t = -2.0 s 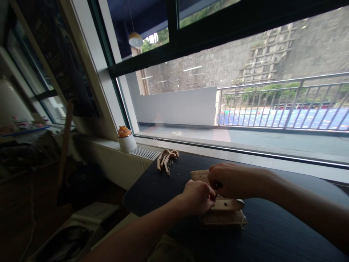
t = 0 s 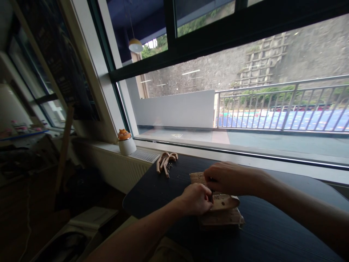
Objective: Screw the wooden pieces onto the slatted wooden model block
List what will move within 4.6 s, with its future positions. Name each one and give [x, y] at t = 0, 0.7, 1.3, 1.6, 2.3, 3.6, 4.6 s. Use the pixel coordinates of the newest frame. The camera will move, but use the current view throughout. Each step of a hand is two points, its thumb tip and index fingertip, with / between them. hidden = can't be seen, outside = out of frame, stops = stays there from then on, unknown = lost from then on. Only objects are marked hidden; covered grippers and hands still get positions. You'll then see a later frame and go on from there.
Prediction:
right hand: [212, 185]/[215, 189] [217, 189]/[210, 187] [214, 187]/[207, 188] [212, 186]/[213, 192] [208, 184]/[210, 186] [209, 187]/[209, 184] [209, 185]/[211, 187]

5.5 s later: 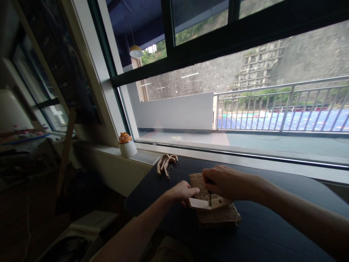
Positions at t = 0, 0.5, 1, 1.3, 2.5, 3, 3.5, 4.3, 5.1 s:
left hand: [198, 190]/[194, 197] [211, 211]/[210, 204] [211, 208]/[210, 205] [210, 204]/[210, 205] stops
right hand: [207, 185]/[210, 187] [209, 182]/[210, 185] [207, 183]/[210, 186] [206, 184]/[209, 185] [207, 182]/[206, 181] [207, 183]/[206, 180] [206, 183]/[209, 183] stops

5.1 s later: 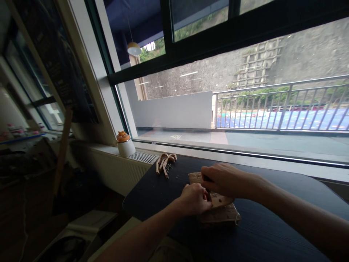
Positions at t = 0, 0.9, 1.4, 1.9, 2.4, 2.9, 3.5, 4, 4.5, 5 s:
right hand: [205, 182]/[209, 183] [208, 184]/[211, 185] [208, 182]/[211, 185] [209, 181]/[210, 183] [210, 182]/[209, 183] [207, 179]/[206, 181] [201, 178]/[202, 179] [201, 175]/[202, 177] [205, 176]/[208, 178] [202, 176]/[204, 177]

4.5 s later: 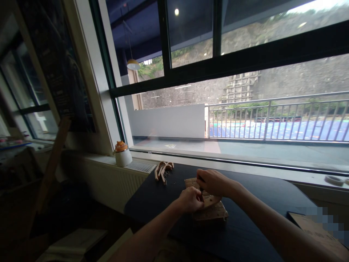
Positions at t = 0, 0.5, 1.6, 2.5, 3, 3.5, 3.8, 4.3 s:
right hand: [199, 179]/[201, 181] [196, 179]/[198, 180] [198, 183]/[199, 180] [198, 181]/[201, 181] [199, 181]/[201, 182] [200, 183]/[201, 185] [201, 185]/[201, 185] [204, 186]/[203, 186]

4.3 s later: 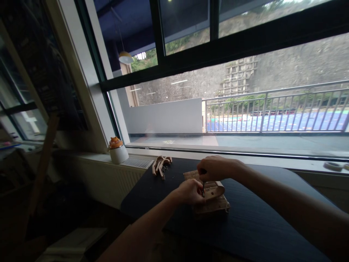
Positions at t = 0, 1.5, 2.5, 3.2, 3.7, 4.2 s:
left hand: [205, 204]/[204, 198] [203, 204]/[203, 197] [204, 197]/[204, 197] stops
right hand: [204, 178]/[202, 178] [202, 183]/[200, 183] [204, 181]/[202, 177] [199, 174]/[202, 174] [199, 169]/[200, 172] [199, 174]/[196, 172]

